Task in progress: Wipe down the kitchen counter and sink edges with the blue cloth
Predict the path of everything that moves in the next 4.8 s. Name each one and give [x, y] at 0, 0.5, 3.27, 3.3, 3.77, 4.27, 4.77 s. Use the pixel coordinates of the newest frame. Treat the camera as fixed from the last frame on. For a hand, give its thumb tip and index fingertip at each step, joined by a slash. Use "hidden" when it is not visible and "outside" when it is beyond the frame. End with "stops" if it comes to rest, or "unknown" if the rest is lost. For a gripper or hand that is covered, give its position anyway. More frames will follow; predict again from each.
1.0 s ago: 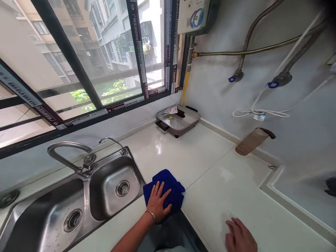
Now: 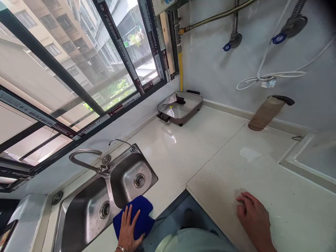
blue cloth: [134, 220] [160, 194] [153, 131] [154, 130] [171, 137] [199, 157] [238, 193]
left hand: [140, 231]/[139, 211] [167, 208]/[165, 188] [157, 128]/[150, 126] [158, 128]/[151, 126] [177, 134]/[170, 129] [210, 161]/[205, 146] [250, 210]/[250, 185]

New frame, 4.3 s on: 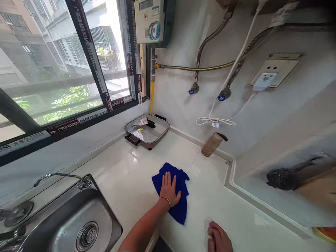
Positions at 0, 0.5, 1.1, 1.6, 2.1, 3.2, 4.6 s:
blue cloth: [172, 189] [211, 230] [217, 240] [207, 223] [161, 211] outside hidden
left hand: [182, 193]/[176, 176] outside/[219, 219] outside outside outside outside unknown
right hand: [213, 239]/[209, 235] [230, 246]/[231, 233] [204, 235]/[205, 216] [198, 220]/[197, 204] [154, 215]/[153, 199] outside unknown

